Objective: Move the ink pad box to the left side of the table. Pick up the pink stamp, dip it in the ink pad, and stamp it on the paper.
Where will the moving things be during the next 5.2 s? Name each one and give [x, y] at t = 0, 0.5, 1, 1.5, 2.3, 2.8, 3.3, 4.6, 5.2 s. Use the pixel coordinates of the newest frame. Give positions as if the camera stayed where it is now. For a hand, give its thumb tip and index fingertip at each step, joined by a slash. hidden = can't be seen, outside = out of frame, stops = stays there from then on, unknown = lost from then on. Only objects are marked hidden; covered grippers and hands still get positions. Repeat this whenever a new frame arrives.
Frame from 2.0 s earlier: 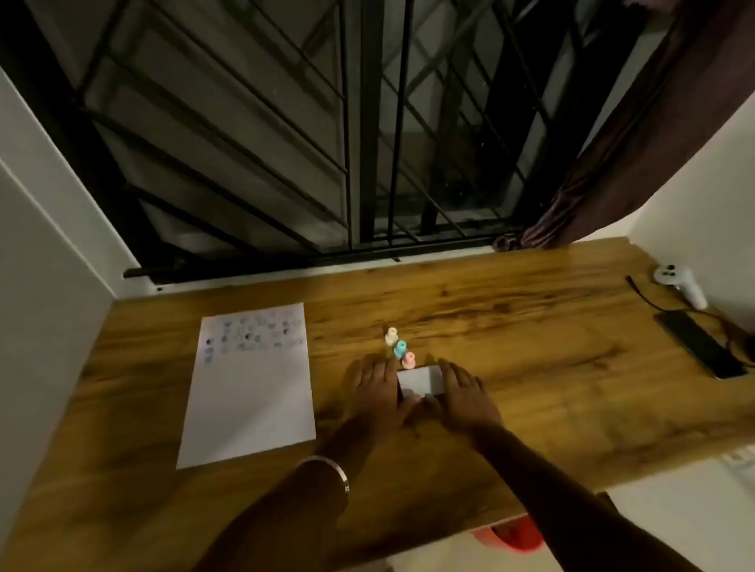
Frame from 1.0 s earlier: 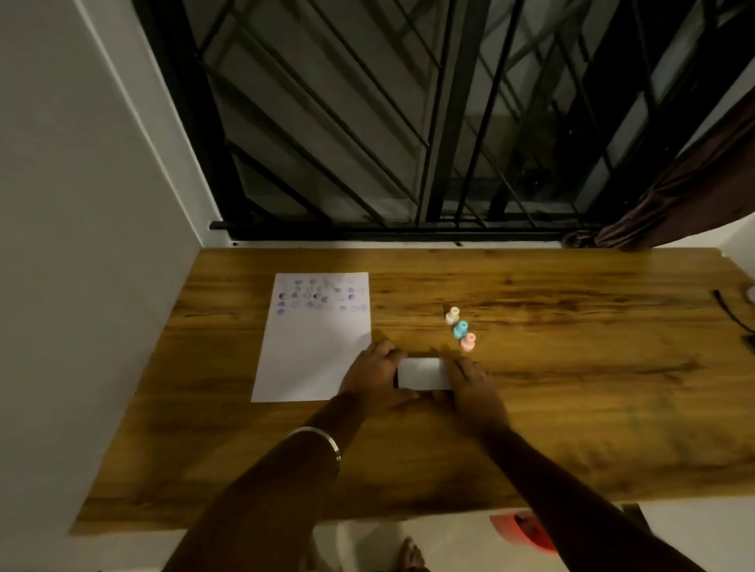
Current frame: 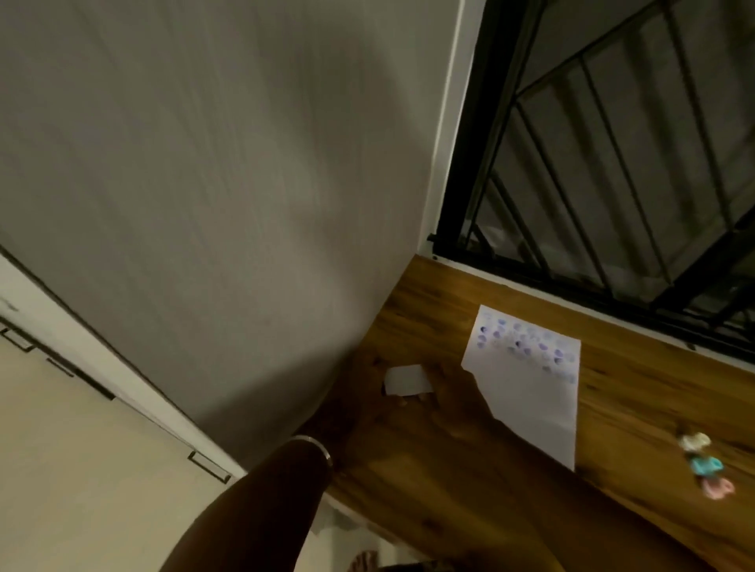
small pink stamp: [716, 487] [716, 487] [716, 487] [716, 487] [716, 487] [704, 481] [692, 475] [410, 373] [405, 381]
left hand: [405, 399]/[392, 364] [403, 362]/[393, 369] [380, 350]/[379, 352] [378, 361]/[374, 354] [505, 363]/[497, 353] [648, 432]/[637, 432] [663, 451]/[651, 448] [377, 353]/[377, 361] [385, 356]/[380, 359]
right hand: [422, 390]/[426, 361] [423, 359]/[426, 364] [424, 346]/[424, 353] [422, 353]/[420, 351] [516, 371]/[515, 361] [704, 470]/[723, 454] [703, 471]/[712, 465] [411, 368]/[409, 370] [410, 377]/[410, 385]

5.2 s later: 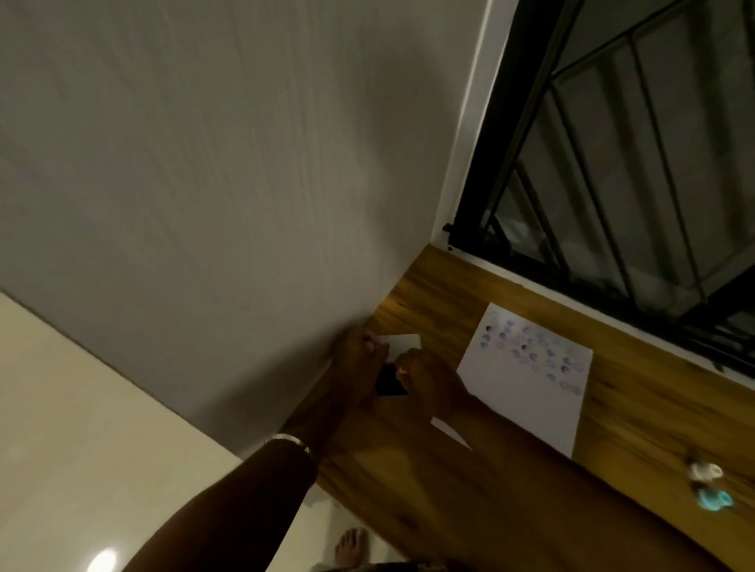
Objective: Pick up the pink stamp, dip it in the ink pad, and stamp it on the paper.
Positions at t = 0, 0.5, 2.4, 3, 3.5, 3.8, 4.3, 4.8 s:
small pink stamp: [401, 374] [500, 369] [506, 374] [529, 375] [522, 388] [521, 387] [539, 401] [632, 462]
white paper with stamp marks: [520, 383] [520, 383] [530, 418] stops
left hand: [381, 346]/[376, 349] [478, 360]/[478, 339] [492, 426]/[481, 388] [503, 411]/[493, 371] [499, 374]/[498, 380] [517, 370]/[521, 373] [537, 393]/[538, 382] [571, 402]/[572, 405]
right hand: [405, 371]/[404, 378] [498, 363]/[494, 366] [506, 369]/[506, 369] [525, 371]/[521, 366] [518, 384]/[516, 382] [518, 382]/[516, 382] [541, 392]/[540, 378] [626, 457]/[625, 460]

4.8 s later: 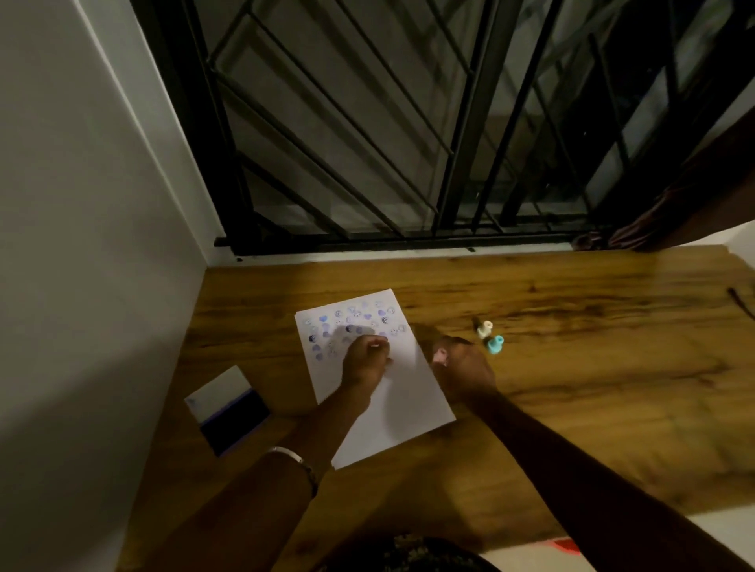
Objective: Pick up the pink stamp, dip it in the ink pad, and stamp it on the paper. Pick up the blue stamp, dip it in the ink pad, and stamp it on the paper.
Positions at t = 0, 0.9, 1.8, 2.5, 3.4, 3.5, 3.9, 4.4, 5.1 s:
small pink stamp: [440, 356] [495, 365] stops
small blue stamp: [495, 344] [498, 343] [359, 338] [237, 417] [317, 353] [342, 343] [353, 344] [349, 347] [348, 348]
left hand: [384, 340]/[387, 341] [426, 352]/[428, 354] [354, 338]/[354, 336] [168, 403]/[192, 408] [273, 370]/[266, 363] [321, 377]/[304, 351] [358, 411]/[322, 350] stops
right hand: [435, 355]/[437, 357] [493, 349]/[512, 334] [351, 337]/[352, 334] [235, 409]/[235, 410] [309, 352]/[312, 344] [336, 343]/[342, 330] [348, 347]/[350, 335] [346, 346]/[342, 337] [344, 349]/[343, 340]

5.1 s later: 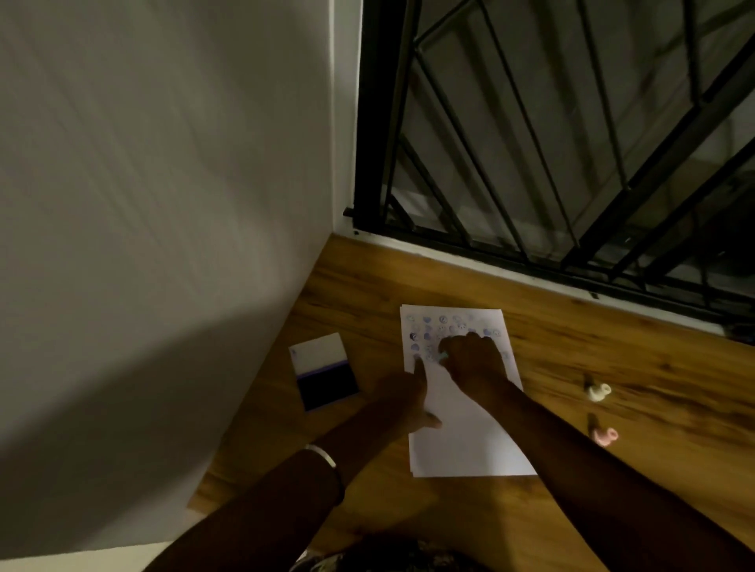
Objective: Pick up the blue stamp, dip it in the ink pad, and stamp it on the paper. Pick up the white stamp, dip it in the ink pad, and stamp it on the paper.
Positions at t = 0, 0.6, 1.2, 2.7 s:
small blue stamp: [444, 356] [447, 370] [475, 383] [591, 413]
left hand: [441, 420]/[421, 351] [427, 330]/[437, 347] [477, 340]/[490, 363] [475, 355]/[471, 364]
right hand: [443, 357]/[443, 347] [444, 373]/[443, 361] [480, 382]/[473, 367] [592, 384]/[615, 380]

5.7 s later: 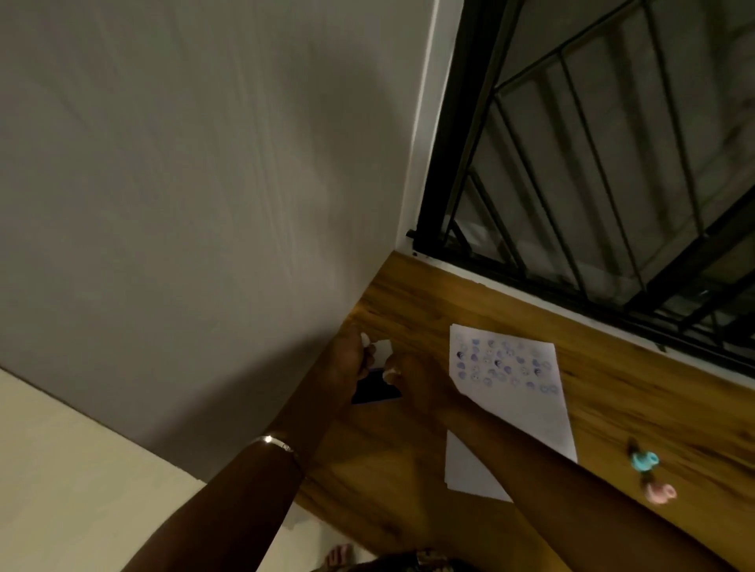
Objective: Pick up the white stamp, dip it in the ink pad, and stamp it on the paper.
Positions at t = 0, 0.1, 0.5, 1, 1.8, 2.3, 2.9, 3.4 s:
small white stamp: hidden [406, 370] [505, 376] [514, 379] [505, 378] [510, 381] [511, 403] [530, 417]
left hand: [361, 335]/[368, 342] [371, 340]/[376, 340] [448, 377]/[434, 364] [499, 459]/[492, 399] [498, 458]/[492, 399] [475, 356]/[481, 371] [505, 365]/[519, 390] [522, 377]/[534, 406]

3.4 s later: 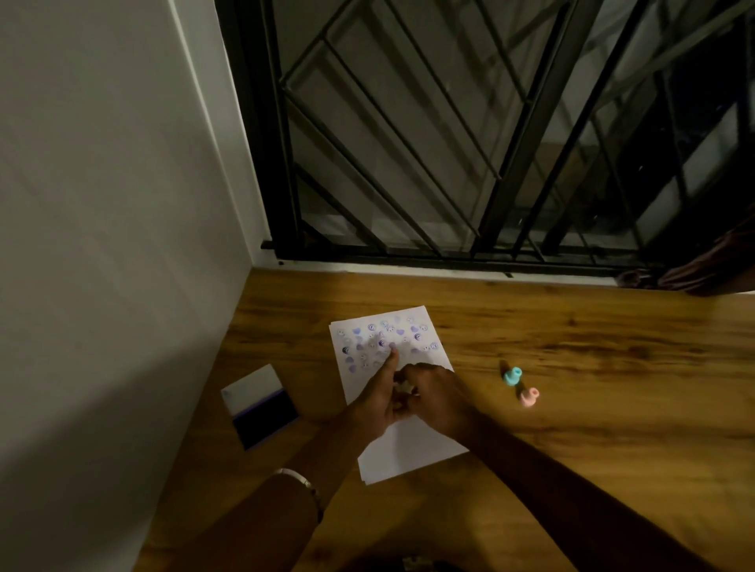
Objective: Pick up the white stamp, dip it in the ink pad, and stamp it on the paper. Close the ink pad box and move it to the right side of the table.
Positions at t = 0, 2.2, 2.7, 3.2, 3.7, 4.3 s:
small white stamp: [407, 387] [493, 361] stops
left hand: [397, 350]/[416, 370] [239, 385]/[244, 389] [229, 402]/[235, 389] [229, 403]/[233, 401] [233, 406]/[243, 402] [241, 408]/[249, 406]
right hand: [403, 388]/[400, 380] [268, 383]/[268, 366] [288, 368]/[276, 360] [286, 365]/[281, 370] [283, 376]/[280, 378] [279, 398]/[274, 398]

